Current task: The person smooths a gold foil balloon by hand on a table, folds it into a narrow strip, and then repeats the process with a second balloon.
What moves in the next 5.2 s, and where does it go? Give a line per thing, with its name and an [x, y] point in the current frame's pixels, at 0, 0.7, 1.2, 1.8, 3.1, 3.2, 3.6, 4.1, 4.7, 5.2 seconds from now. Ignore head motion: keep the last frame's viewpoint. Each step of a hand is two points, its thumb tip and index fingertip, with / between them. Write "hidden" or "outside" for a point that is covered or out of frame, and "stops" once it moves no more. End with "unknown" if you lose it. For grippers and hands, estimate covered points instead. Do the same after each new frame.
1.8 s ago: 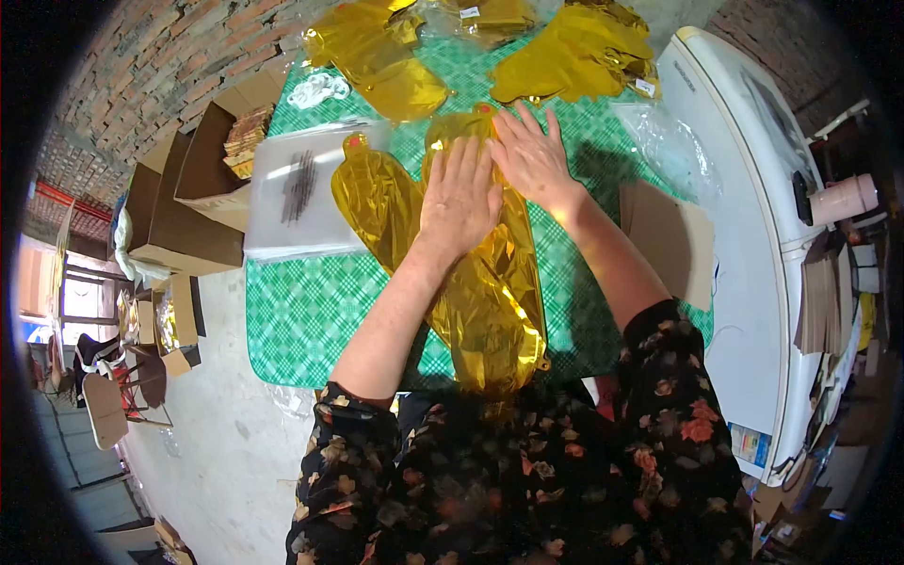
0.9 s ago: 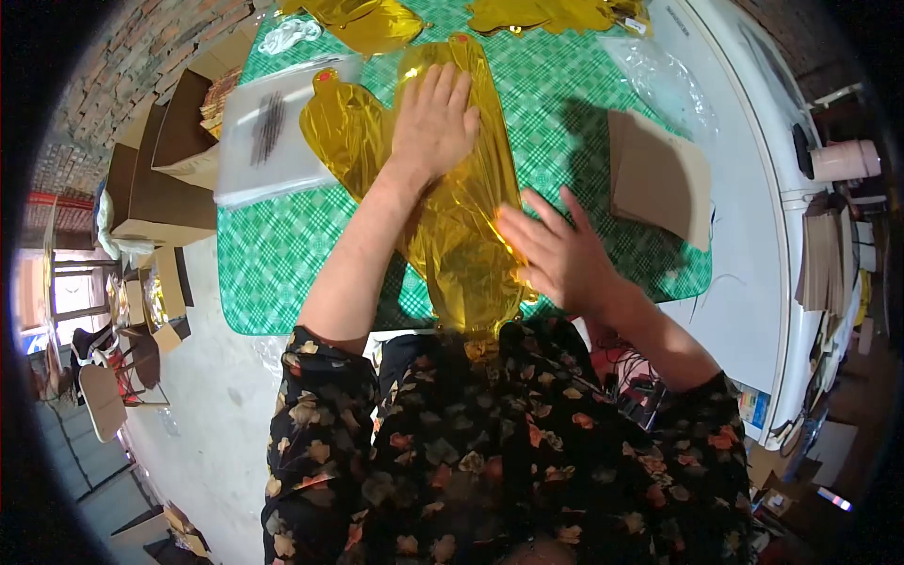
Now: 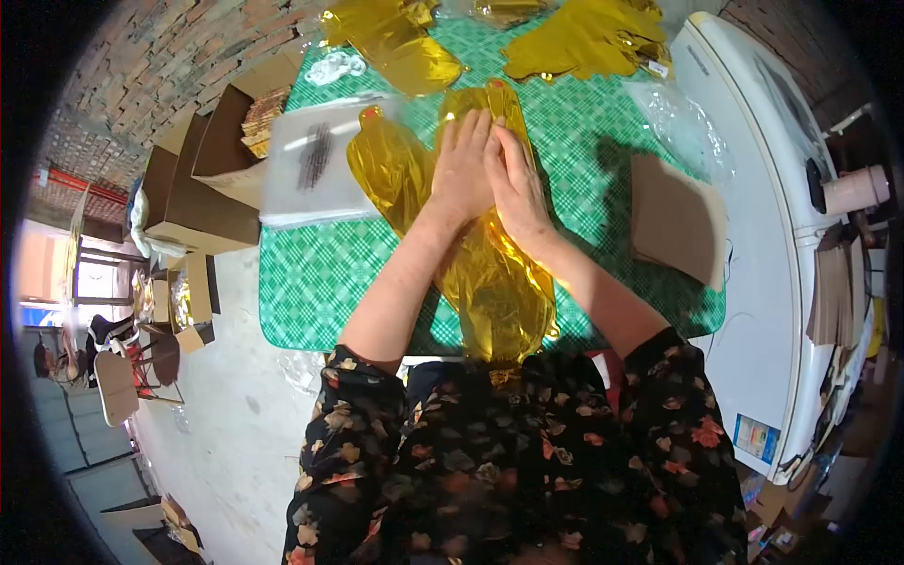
left hand: [502, 162]/[498, 120] [352, 211]/[344, 195] [377, 216]/[384, 206] [439, 192]/[438, 178] [445, 190]/[448, 149] [445, 182]/[446, 141] [467, 186]/[448, 146] [472, 192]/[457, 151] [474, 186]/[454, 139] [489, 186]/[469, 144]
right hand: [488, 158]/[496, 128] [479, 164]/[490, 132] [478, 167]/[490, 133] [479, 165]/[491, 135] [494, 161]/[525, 119] stops

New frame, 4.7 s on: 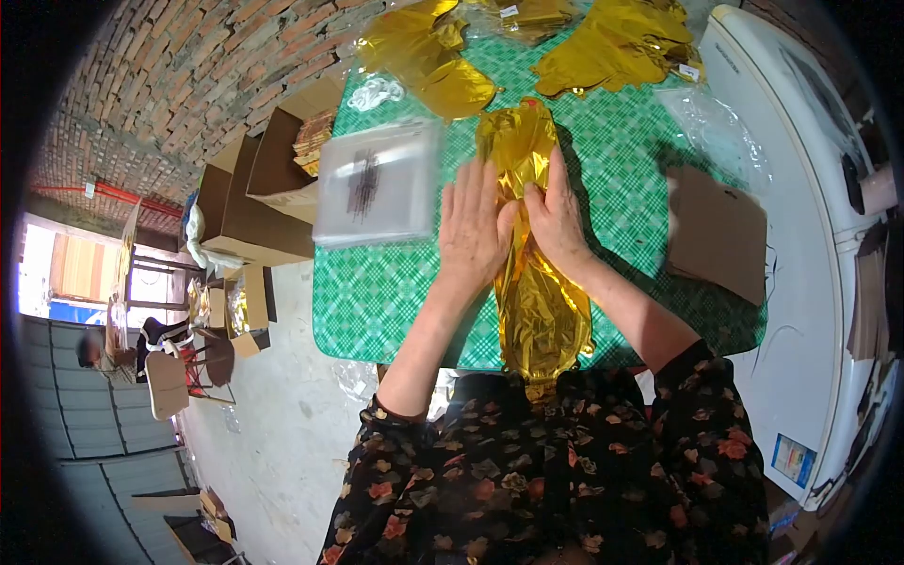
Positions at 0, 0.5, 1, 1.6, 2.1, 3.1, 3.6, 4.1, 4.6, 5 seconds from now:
left hand: [510, 207]/[488, 163] [525, 207]/[504, 166] [529, 209]/[516, 170] [532, 210]/[515, 172] [531, 209]/[509, 169] [538, 221]/[512, 165] [557, 230]/[534, 176] stops
right hand: [530, 183]/[555, 141] [530, 184]/[552, 142] [535, 180]/[551, 142] [507, 163]/[495, 136] unknown

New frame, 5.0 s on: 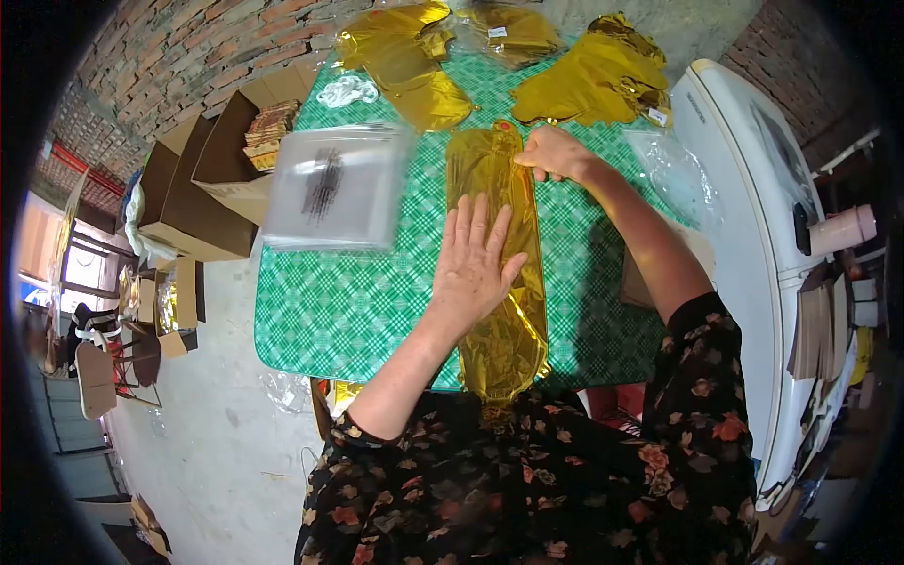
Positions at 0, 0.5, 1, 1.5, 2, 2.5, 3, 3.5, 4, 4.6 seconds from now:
right hand: [515, 160]/[540, 171] [510, 153]/[523, 163] [496, 142]/[513, 158] [500, 143]/[515, 138] [491, 167]/[507, 144] [505, 179]/[505, 158] [506, 176]/[497, 162] [494, 145]/[484, 140] [485, 146]/[482, 140] [505, 153]/[505, 129]

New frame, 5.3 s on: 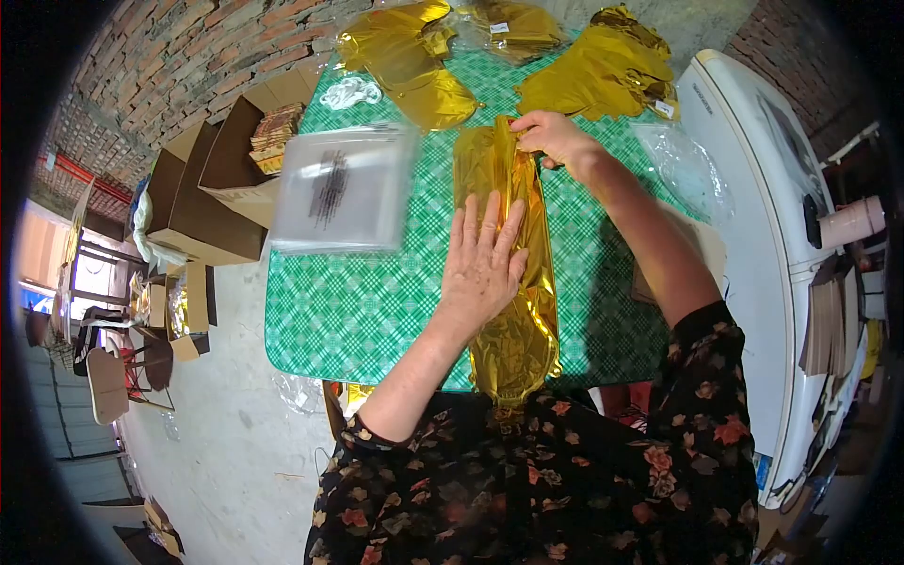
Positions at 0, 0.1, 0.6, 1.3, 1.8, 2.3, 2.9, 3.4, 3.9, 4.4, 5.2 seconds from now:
right hand: [515, 144]/[512, 129] [518, 146]/[513, 127] [516, 150]/[489, 111] [524, 166]/[503, 168] [526, 158]/[506, 155] [524, 153]/[505, 148] [522, 154]/[511, 146] [523, 147]/[516, 146] [507, 149]/[518, 153] [514, 146]/[512, 135] [525, 154]/[517, 140]

